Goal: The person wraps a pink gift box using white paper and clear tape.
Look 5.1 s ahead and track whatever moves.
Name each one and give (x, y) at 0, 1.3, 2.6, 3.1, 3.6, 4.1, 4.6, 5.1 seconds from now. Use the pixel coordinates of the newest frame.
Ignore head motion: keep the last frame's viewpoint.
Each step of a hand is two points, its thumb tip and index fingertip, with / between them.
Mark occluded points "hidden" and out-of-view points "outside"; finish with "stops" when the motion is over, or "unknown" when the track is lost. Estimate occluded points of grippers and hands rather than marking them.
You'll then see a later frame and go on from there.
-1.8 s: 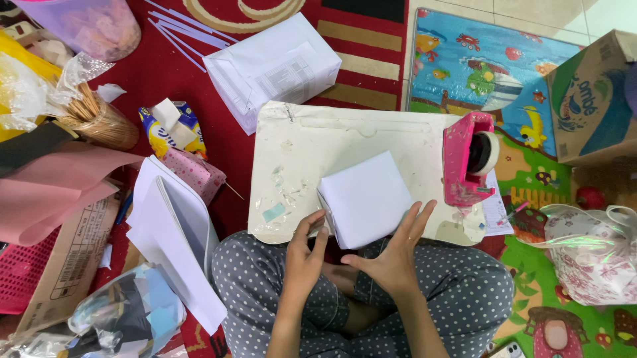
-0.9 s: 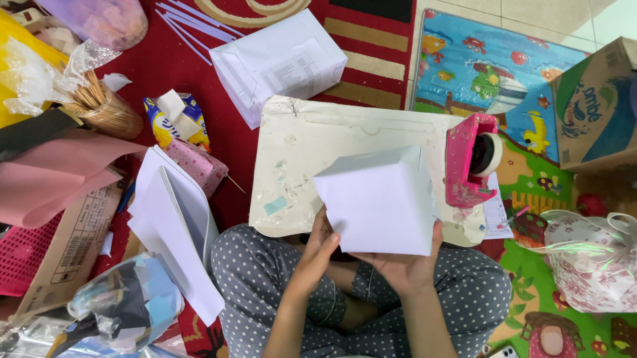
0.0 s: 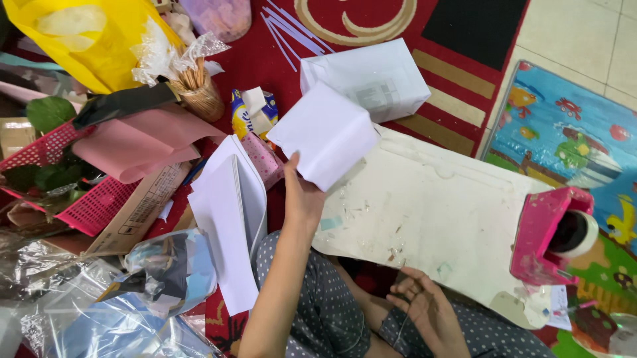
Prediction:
small white paper-wrapped box: (323, 135) (334, 89) stops
pink patterned gift box: (263, 159) (263, 159) (263, 159) (263, 159) (263, 159) (244, 154) (264, 134) (426, 214)
white wrapping paper sheet: hidden hidden hidden (214, 242) (179, 249) (158, 240) (165, 241) (282, 215)
curled stack of white paper: (229, 217) (223, 204) (208, 218) (186, 237) (222, 226) stops
left hand: (296, 155)/(305, 142) (252, 218)/(220, 203) (231, 258)/(226, 275) (198, 254)/(204, 274) (126, 284)/(134, 292) (132, 245)/(143, 254) (145, 258)/(160, 268) (247, 230)/(262, 239)
right hand: (424, 274)/(401, 268) (342, 278)/(333, 282) (273, 280)/(265, 280) (239, 247)/(237, 237) (260, 158)/(280, 149) (243, 173)/(253, 171) (277, 145)/(298, 130) (469, 225)/(461, 219)

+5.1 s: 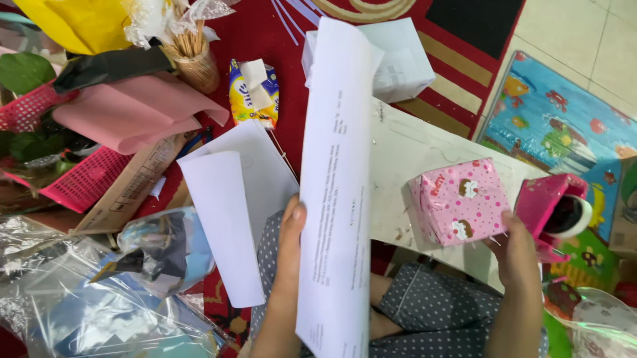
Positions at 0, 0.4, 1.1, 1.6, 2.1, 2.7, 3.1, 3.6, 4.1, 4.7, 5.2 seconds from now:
pink patterned gift box: (461, 202) (499, 205) (499, 205) (499, 205) (499, 205) (499, 205) hidden hidden hidden hidden hidden
white wrapping paper sheet: (336, 194) (373, 206) (408, 205) (410, 207) (395, 210) (403, 212) (518, 194) (480, 214) (494, 209) (514, 202) (492, 207)
white sheets with printed tables: hidden hidden hidden hidden (352, 215) (281, 218) (260, 207) (277, 211) (279, 198) stops
left hand: (303, 208)/(313, 218) (331, 212)/(329, 228) (360, 221)/(364, 221) (363, 225)/(364, 228) (337, 218)/(342, 223) (244, 230)/(234, 222) (230, 233)/(229, 225) (246, 239)/(209, 223) (428, 253)/(410, 221) (507, 229)/(513, 195) (504, 221)/(503, 191)
right hand: (507, 214)/(495, 208) (500, 243)/(504, 231) (368, 228)/(368, 215) (369, 233)/(373, 217) (405, 223)/(408, 225) (424, 222)/(425, 227) (529, 246)/(538, 254) (526, 249)/(534, 258) (502, 269)/(501, 272) (539, 237)/(533, 221) (510, 200)/(515, 173)

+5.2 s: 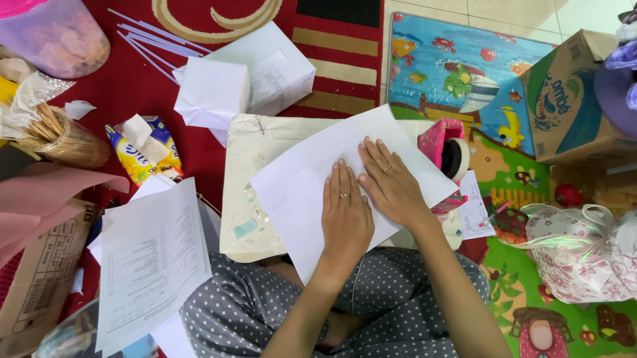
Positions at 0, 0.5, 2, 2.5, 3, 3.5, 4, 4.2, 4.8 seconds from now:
pink patterned gift box: hidden hidden (340, 186) (335, 196) (334, 198) (341, 196) stops
white wrapping paper sheet: (348, 189) (341, 187) (338, 222) (323, 241) (344, 255) (352, 254) (362, 240) stops
left hand: (362, 198)/(350, 171) (347, 197)/(316, 171) (273, 175)/(273, 177) (301, 207)/(296, 186) (308, 206)/(300, 192) (339, 205)/(310, 181) (342, 210)/(307, 183) stops
right hand: (360, 177)/(359, 148) (368, 166)/(375, 142) (359, 238)/(346, 228) (352, 243)/(351, 241) (362, 229)/(348, 212) (359, 232)/(346, 223) (459, 196)/(461, 194) (459, 189)/(460, 192) (464, 206)/(471, 210)

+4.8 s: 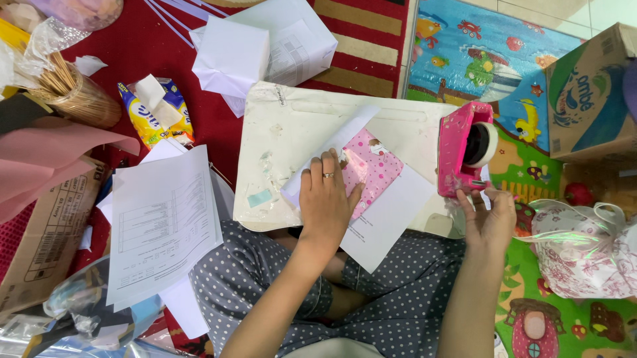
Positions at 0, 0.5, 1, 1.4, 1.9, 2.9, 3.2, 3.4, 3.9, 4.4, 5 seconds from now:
pink patterned gift box: (365, 171) (365, 170) (364, 171) (365, 170) (367, 173) (366, 169) (350, 174) (350, 175) (354, 171) (347, 160) (346, 157)
white wrapping paper sheet: (382, 217) (381, 215) (381, 217) (380, 218) (380, 219) (378, 219) (380, 222) (373, 221) (376, 219) (355, 214) (360, 212)
piece of clear tape: hidden hidden (489, 191) (375, 148) (342, 152) hidden hidden hidden hidden hidden hidden
left hand: (362, 185)/(331, 154) (362, 184)/(331, 154) (361, 182)/(331, 150) (365, 183)/(332, 154) (366, 185)/(331, 159) (363, 184)/(330, 162) (368, 202)/(341, 171) (375, 231)/(320, 203) (355, 220)/(313, 186) (336, 205)/(308, 173) (338, 200)/(313, 179)
right hand: (485, 191)/(492, 195) (471, 195)/(475, 201) (495, 195)/(498, 199) (381, 151)/(376, 152) (344, 144)/(351, 152) (344, 145)/(367, 122) (348, 139)/(380, 124) (377, 135)/(381, 146) (410, 168)/(396, 161) (374, 182)/(378, 173) (385, 232)/(381, 205)

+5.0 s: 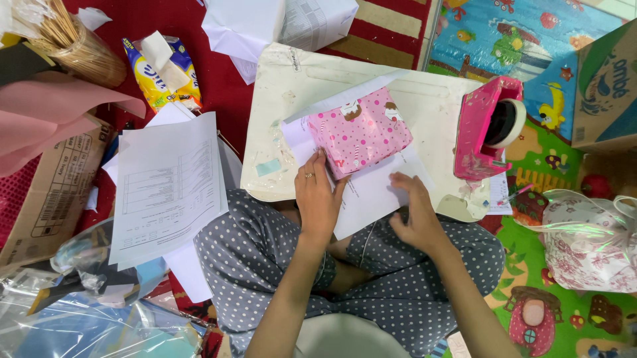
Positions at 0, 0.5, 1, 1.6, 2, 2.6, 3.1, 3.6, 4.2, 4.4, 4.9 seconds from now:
pink patterned gift box: (360, 132) (359, 131) (357, 129) (355, 130) (354, 149) (354, 149) (353, 148) (352, 147) (355, 148) stops
white wrapping paper sheet: (370, 191) (372, 187) (364, 183) (367, 173) (355, 190) (355, 186) (353, 184) (350, 186) (355, 183) stops
left hand: (348, 177)/(324, 153) (349, 176)/(324, 154) (348, 179)/(322, 153) (373, 192)/(355, 161) (344, 181)/(342, 176) (340, 182)/(337, 179) (329, 177)/(327, 180) (359, 205)/(366, 182) (358, 204)/(370, 178) stops
right hand: (394, 213)/(393, 185) (394, 203)/(393, 201) (393, 177)/(397, 178) (378, 155)/(386, 157) (365, 181)/(369, 182) (373, 181)/(373, 180) (372, 180)/(378, 177) (370, 178)/(380, 178) (421, 188)/(419, 175) (417, 184)/(417, 186) (519, 171)/(523, 166)

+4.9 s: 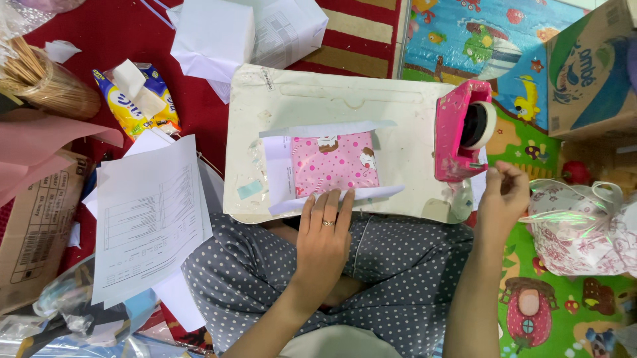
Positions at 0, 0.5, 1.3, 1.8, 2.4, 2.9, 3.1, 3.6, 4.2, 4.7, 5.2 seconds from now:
white wrapping paper sheet: (336, 198) (335, 198) (334, 198) (334, 200) (334, 200) (332, 200) (330, 200) (329, 201) (330, 201) (330, 202) (321, 202)
piece of clear tape: hidden hidden hidden hidden (488, 177) (361, 183) (341, 186) (331, 183) hidden hidden hidden
left hand: (339, 219)/(350, 192) (337, 222)/(349, 193) (336, 218)/(348, 192) (336, 222)/(348, 193) (341, 224)/(348, 193) (333, 220)/(349, 194) (327, 223)/(341, 199) (322, 219)/(335, 201) (319, 219)/(329, 191) (320, 225)/(333, 195) (219, 242)/(180, 231)
right hand: (496, 170)/(499, 165) (482, 149)/(480, 160) (480, 175)/(485, 189) (482, 176)/(486, 185) (500, 179)/(496, 185) (372, 184)/(365, 180) (355, 185)/(341, 178) (343, 188)/(326, 153) (339, 191)/(334, 155) (357, 191)/(370, 156) (347, 180)/(352, 159)

